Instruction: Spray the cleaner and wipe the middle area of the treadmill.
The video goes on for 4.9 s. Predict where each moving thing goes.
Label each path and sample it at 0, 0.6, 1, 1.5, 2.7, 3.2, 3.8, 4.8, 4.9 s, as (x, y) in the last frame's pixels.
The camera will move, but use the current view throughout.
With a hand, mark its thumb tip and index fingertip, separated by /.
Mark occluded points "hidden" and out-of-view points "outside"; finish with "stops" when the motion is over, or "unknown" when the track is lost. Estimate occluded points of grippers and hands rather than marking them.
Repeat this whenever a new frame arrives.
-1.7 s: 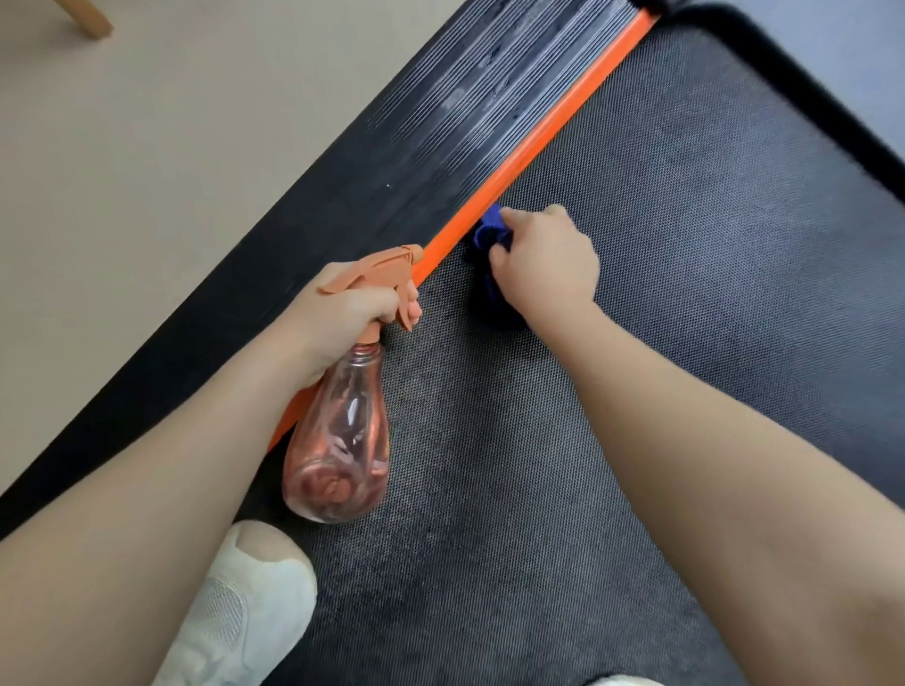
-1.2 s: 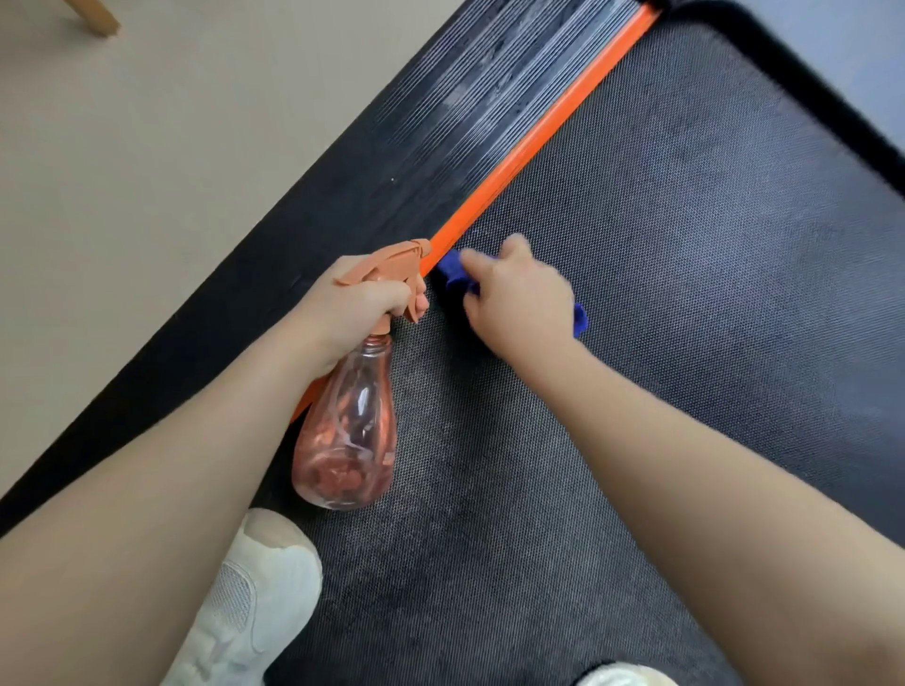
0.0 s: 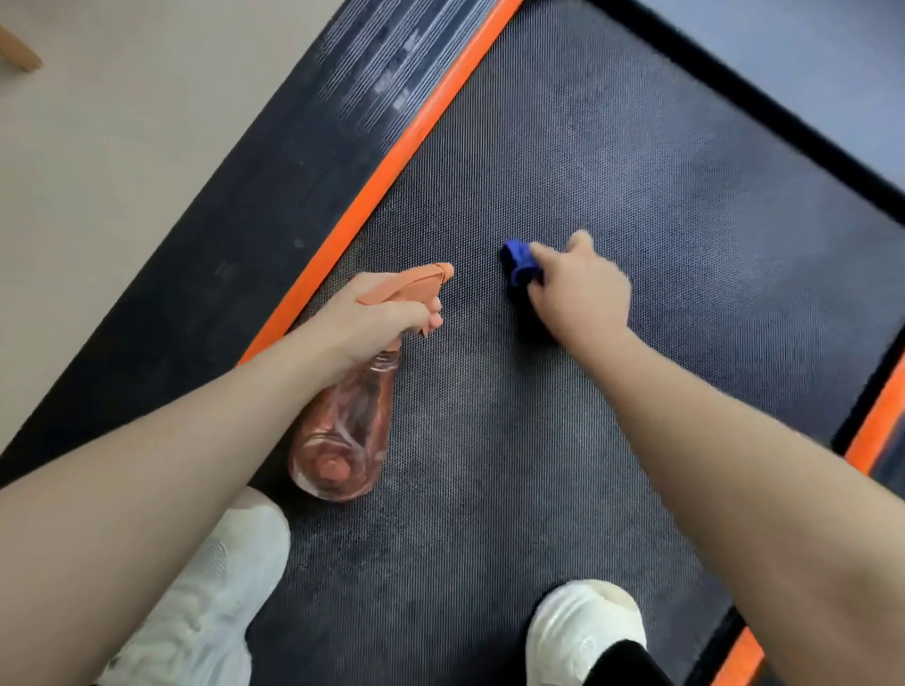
pink spray bottle: (358, 396) (412, 400) (415, 406) (412, 406) (485, 429) (487, 433) (408, 415) (309, 353) (298, 366)
blue cloth: (525, 267) (504, 377) (508, 377) (538, 372) (600, 434) (652, 383) (576, 323) (409, 271) (406, 255)
left hand: (434, 323)/(446, 316) (479, 332)/(498, 325) (488, 346)/(506, 344) (486, 347)/(504, 345) (578, 393)/(603, 378) (573, 388)/(592, 382) (466, 350)/(497, 337) (289, 245)/(290, 231) (275, 249)/(273, 229)
right hand: (536, 275)/(540, 251) (509, 383)/(499, 348) (514, 383)/(510, 345) (556, 407)/(555, 373) (588, 474)/(598, 443) (667, 378)/(679, 341) (573, 332)/(589, 295) (405, 253)/(410, 223) (400, 238)/(400, 203)

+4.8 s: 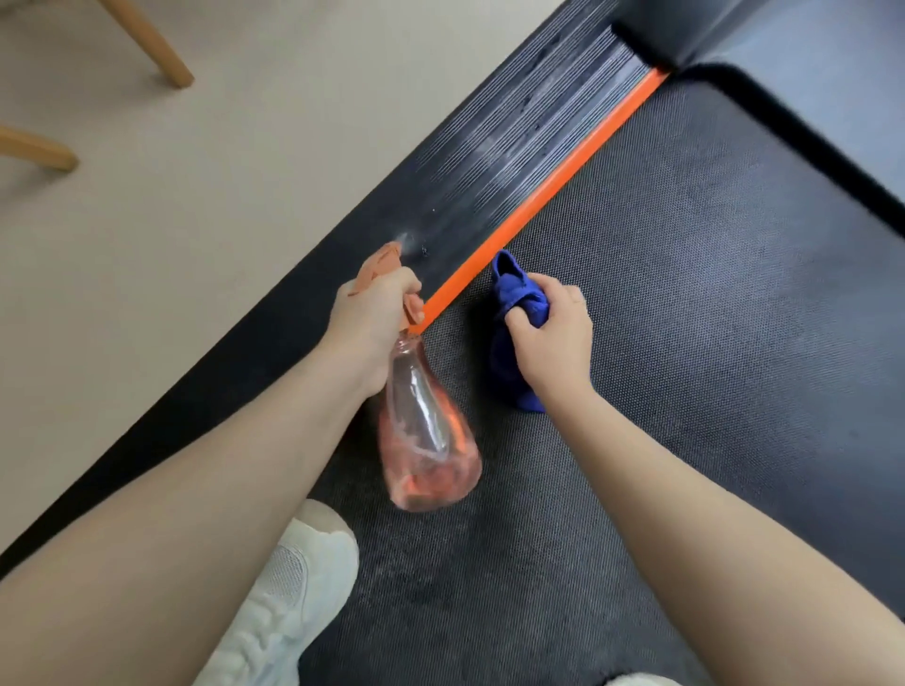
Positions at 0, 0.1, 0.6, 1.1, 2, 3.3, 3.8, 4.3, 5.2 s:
pink spray bottle: (416, 389) (406, 401) (339, 354) (334, 378) (349, 385) (358, 380) (374, 387) (359, 378) (415, 419)
blue cloth: (515, 322) (514, 307) (443, 269) (448, 238) (431, 283) (454, 232) (509, 279) (446, 237) (578, 353)
left hand: (419, 287)/(416, 271) (406, 289)/(406, 270) (320, 247)/(313, 215) (310, 267)/(305, 270) (339, 278)/(341, 276) (383, 276)/(371, 274) (408, 287)/(409, 283) (381, 272)/(380, 264) (492, 343)/(498, 338)
right hand: (515, 305)/(522, 276) (513, 291)/(516, 257) (363, 281)/(351, 239) (384, 253)/(366, 223) (400, 291)/(379, 273) (458, 239)/(442, 217) (522, 292)/(489, 263) (460, 242)/(437, 222) (571, 389)/(593, 332)

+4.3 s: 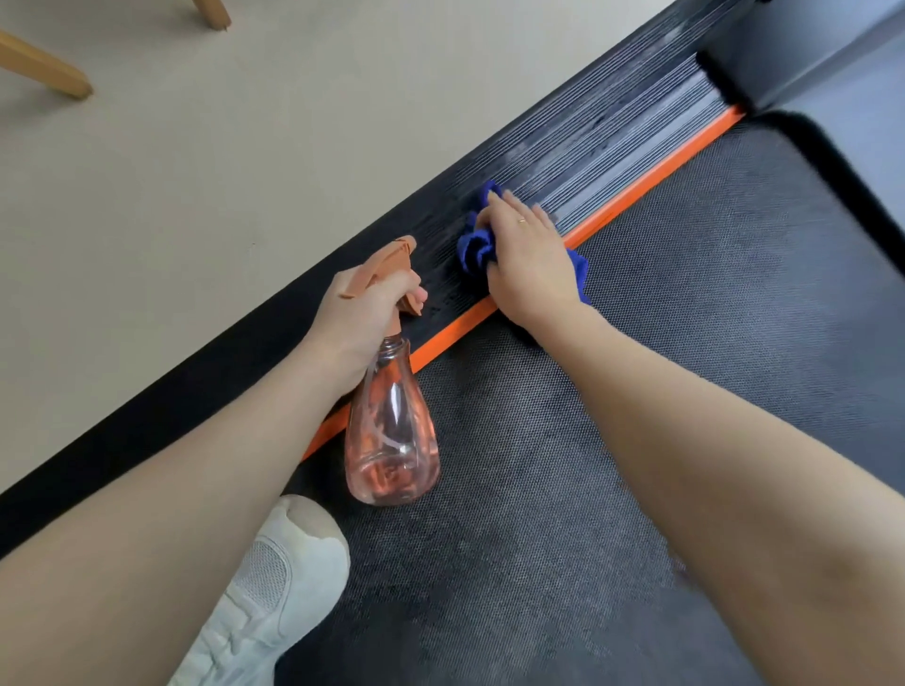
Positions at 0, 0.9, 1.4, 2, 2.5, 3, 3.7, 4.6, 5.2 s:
pink spray bottle: (389, 388) (446, 441) (414, 538) (446, 541) (399, 433) (393, 410) (396, 401) (409, 403) (451, 449)
blue cloth: (492, 248) (607, 388) (678, 418) (732, 546) (620, 431) (575, 394) (577, 303) (615, 361) (564, 453)
left hand: (431, 281)/(426, 269) (539, 374)/(542, 368) (555, 501)/(517, 475) (531, 451)/(507, 469) (490, 352)/(503, 363) (467, 337)/(482, 325) (468, 319)/(476, 325) (487, 319)/(476, 323) (555, 410)/(553, 404)
right hand: (507, 255)/(485, 230) (597, 424)/(624, 367) (700, 430)/(703, 391) (751, 553)/(781, 539) (595, 417)/(622, 399) (550, 388)/(547, 355) (575, 300)/(578, 278) (614, 379)/(617, 346) (572, 478)/(562, 440)

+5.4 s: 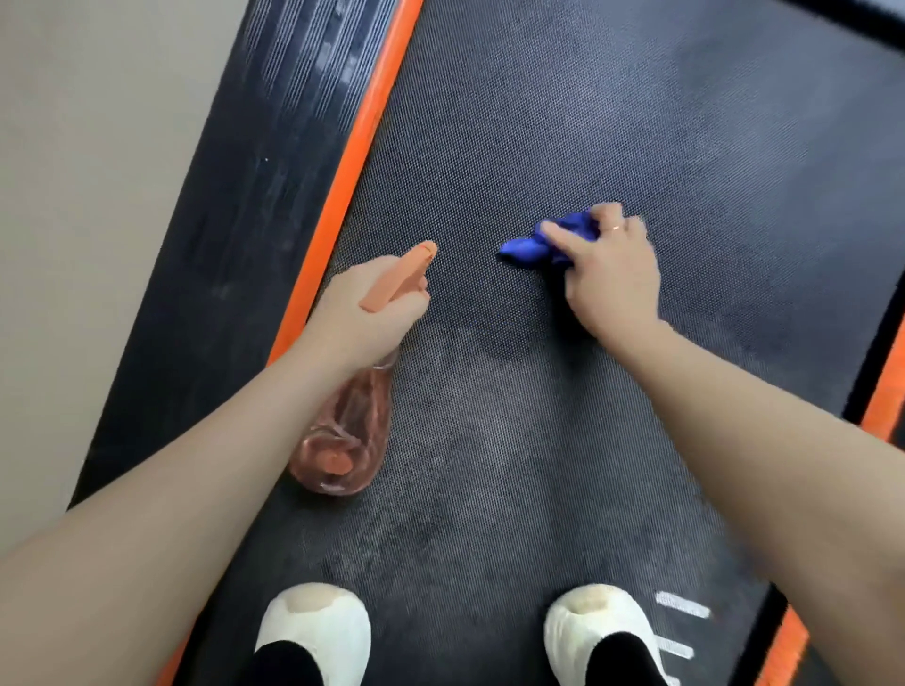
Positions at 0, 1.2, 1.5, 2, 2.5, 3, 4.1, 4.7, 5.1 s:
pink spray bottle: (356, 386) (580, 480) (640, 516) (654, 456) (647, 418) (585, 397) (539, 371) (560, 374) (577, 386)
blue cloth: (552, 240) (832, 427) (862, 428) (807, 361) (732, 368) (682, 378) (650, 280) (613, 336) (658, 335)
left hand: (426, 293)/(430, 293) (675, 399)/(645, 406) (751, 462)/(716, 458) (761, 386)/(700, 379) (755, 349)/(735, 342) (662, 353)/(658, 323) (570, 337)/(600, 293) (595, 331)/(643, 276) (620, 348)/(678, 298)
right hand: (568, 249)/(545, 223) (863, 431)/(850, 371) (891, 429)/(886, 373) (791, 385)/(811, 337) (710, 368)/(696, 333) (647, 387)/(638, 350) (654, 293)/(645, 254) (593, 358)/(585, 320) (639, 351)/(628, 316)

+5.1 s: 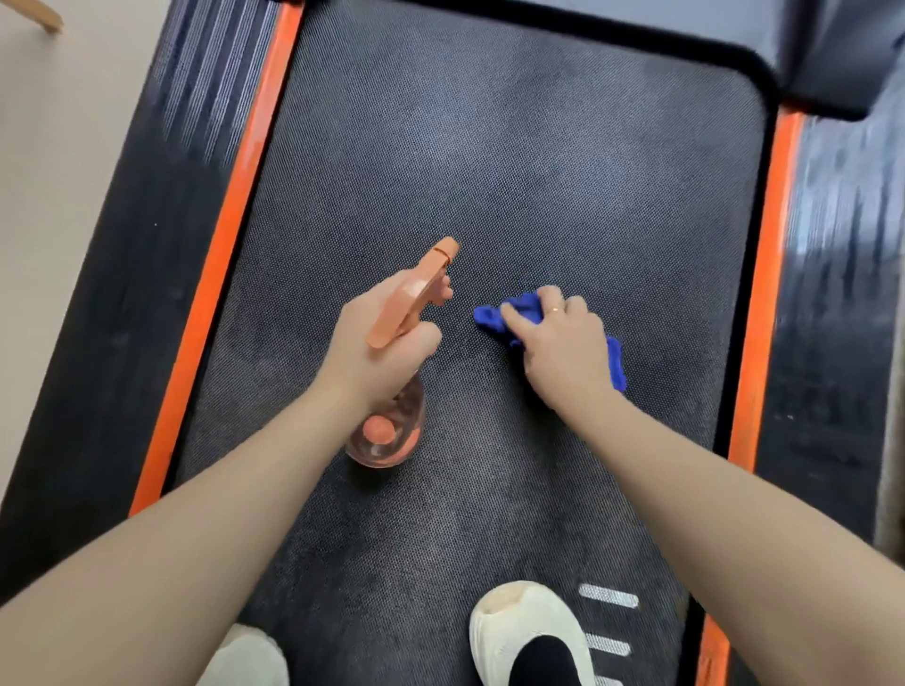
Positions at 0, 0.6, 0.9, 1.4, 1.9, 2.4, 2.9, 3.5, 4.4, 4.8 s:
pink spray bottle: (396, 368) (414, 376) (441, 388) (503, 410) (491, 448) (495, 499) (451, 475) (450, 489) (449, 481) (422, 483)
blue cloth: (537, 328) (555, 382) (646, 344) (664, 358) (662, 361) (686, 379) (601, 424) (651, 386) (543, 441) (521, 436)
left hand: (432, 329)/(469, 276) (458, 335)/(493, 269) (503, 350)/(518, 302) (568, 385)/(586, 359) (577, 459)/(587, 455) (573, 446)/(559, 448) (527, 415)/(531, 412) (528, 435)/(530, 424) (532, 429)/(534, 418) (486, 422)/(501, 406)
right hand: (523, 345)/(509, 315) (555, 407)/(524, 374) (629, 370)/(617, 320) (676, 401)/(676, 344) (685, 379)/(674, 335) (707, 389)/(701, 340) (610, 449)/(576, 419) (663, 414)/(654, 374) (565, 439)/(555, 427) (545, 431)/(539, 419)

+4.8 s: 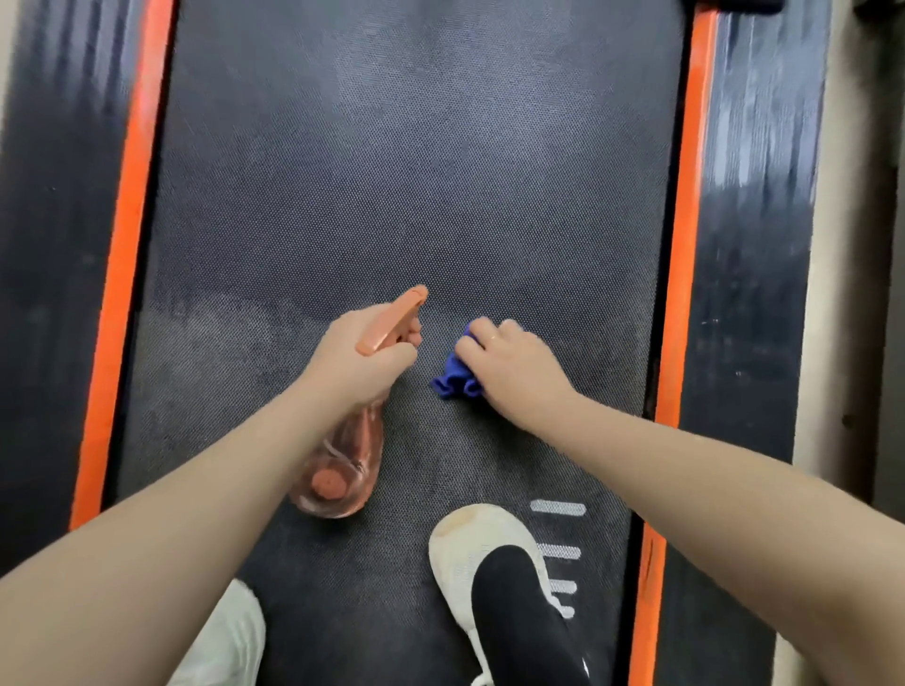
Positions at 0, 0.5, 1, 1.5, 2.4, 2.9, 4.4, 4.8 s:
pink spray bottle: (352, 416) (337, 415) (318, 415) (276, 416) (222, 444) (170, 448) (62, 441) (70, 437)
blue cloth: (461, 369) (432, 394) (412, 365) (399, 336) (341, 373) (296, 360) (198, 310) (170, 340)
left hand: (410, 350)/(426, 335) (386, 338)/(400, 322) (352, 339)/(366, 318) (307, 335)/(325, 315) (249, 356)/(266, 337) (201, 360)/(229, 338) (33, 377)/(63, 349) (57, 364)/(55, 340)
right hand: (483, 361)/(478, 352) (459, 393)/(440, 374) (447, 374)/(424, 344) (425, 330)/(398, 304) (361, 367)/(335, 347) (304, 339)/(279, 320) (213, 295)/(204, 270) (187, 326)/(175, 305)

